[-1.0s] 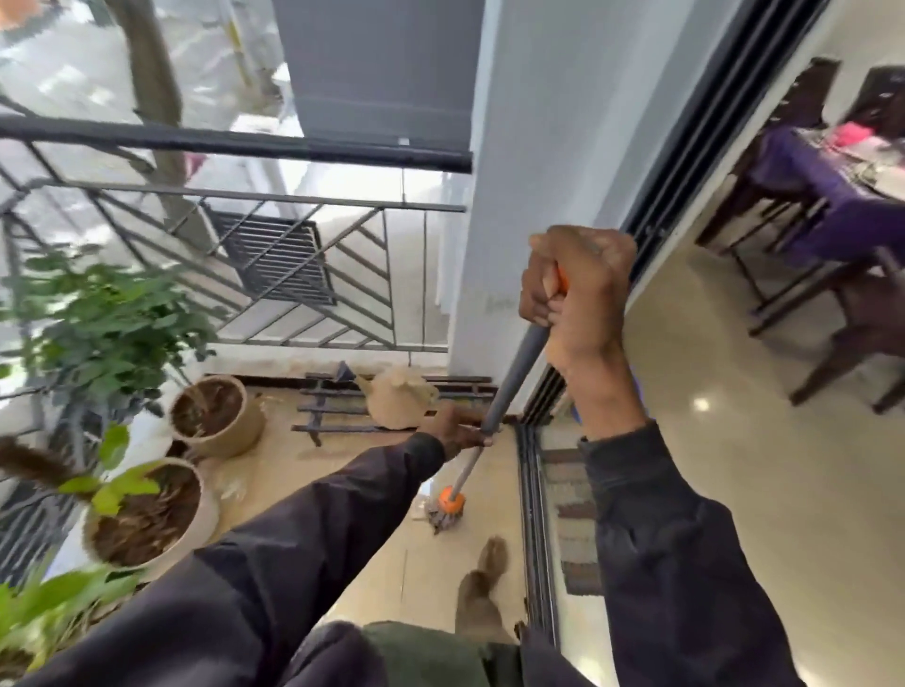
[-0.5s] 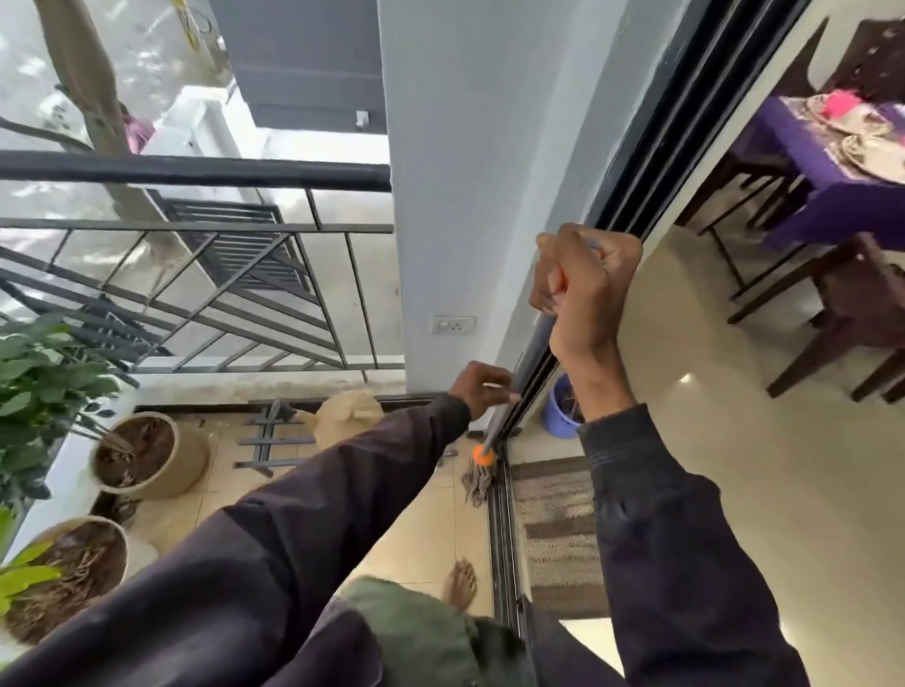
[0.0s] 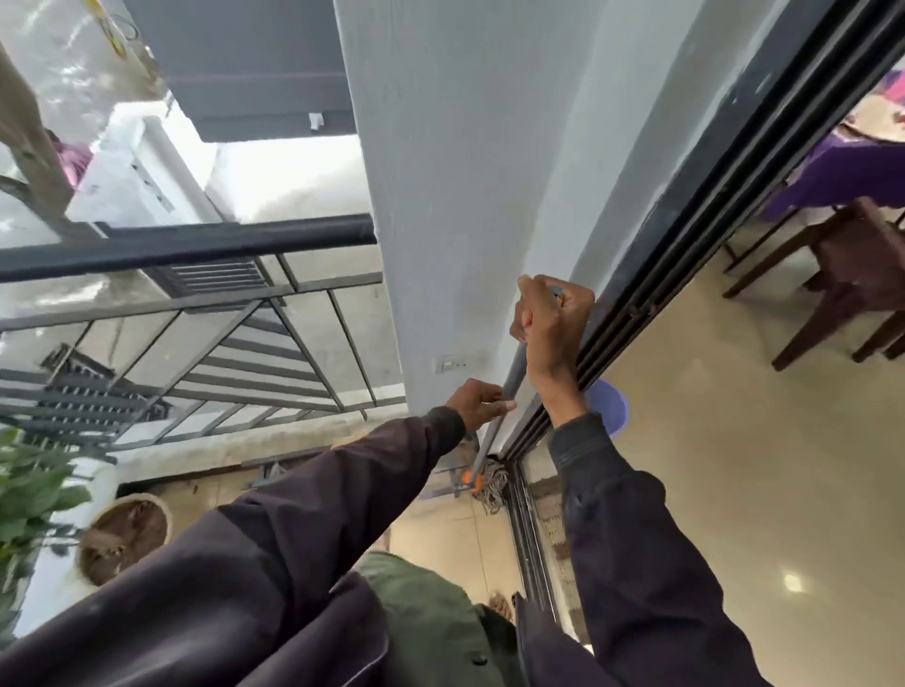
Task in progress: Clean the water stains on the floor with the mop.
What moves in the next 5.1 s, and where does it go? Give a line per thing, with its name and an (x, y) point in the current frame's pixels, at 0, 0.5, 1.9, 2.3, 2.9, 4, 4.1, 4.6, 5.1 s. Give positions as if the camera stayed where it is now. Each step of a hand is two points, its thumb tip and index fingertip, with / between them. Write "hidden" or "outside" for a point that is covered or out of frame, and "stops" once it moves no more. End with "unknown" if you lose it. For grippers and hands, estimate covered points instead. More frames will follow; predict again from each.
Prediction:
grey and orange string mop: (506, 397) (462, 349) (483, 359) (482, 359) (499, 349) (486, 349) (483, 349) (484, 360) (488, 361)
left hand: (516, 405)/(498, 417) (467, 358)/(469, 356) (420, 331)/(428, 329) (423, 330)/(430, 328) (509, 333)/(509, 317) (448, 322)/(453, 317) (447, 322)/(451, 318) (424, 329)/(428, 326) (430, 326)/(433, 322)
right hand: (518, 284)/(533, 321) (480, 240)/(476, 254) (503, 255)/(516, 263) (499, 248)/(512, 259) (524, 231)/(527, 230) (504, 262)/(516, 269) (499, 256)/(513, 270) (511, 266)/(519, 269) (514, 262)/(526, 275)

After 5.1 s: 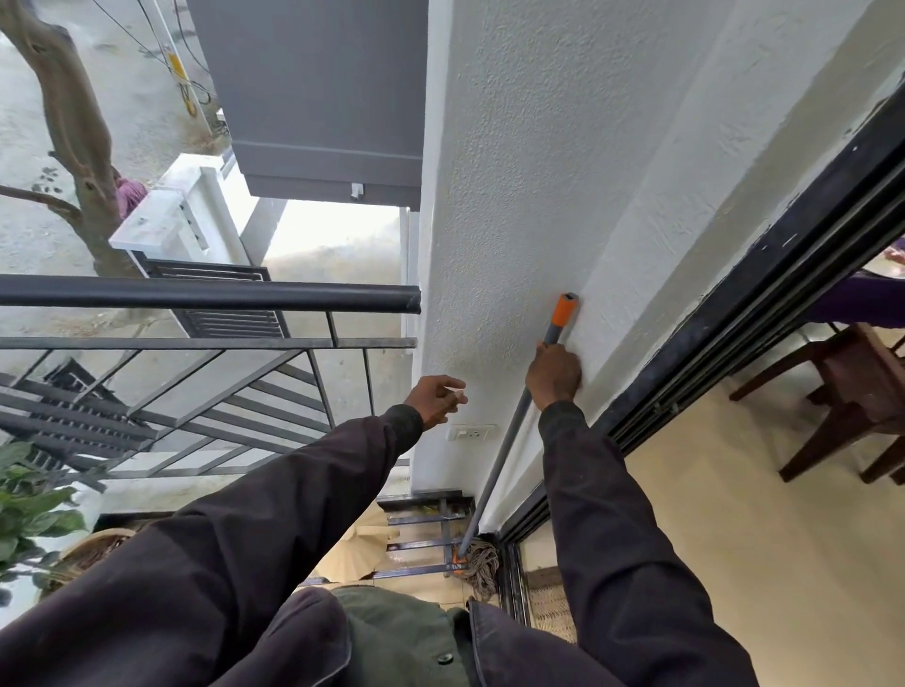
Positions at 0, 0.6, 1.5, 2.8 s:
left hand: (459, 396)/(461, 392) (454, 390)/(458, 383) (444, 391)/(446, 384) (440, 401)/(444, 396)
right hand: (543, 345)/(552, 358) (534, 342)/(545, 357) (528, 346)/(537, 346) (530, 347)/(541, 361)

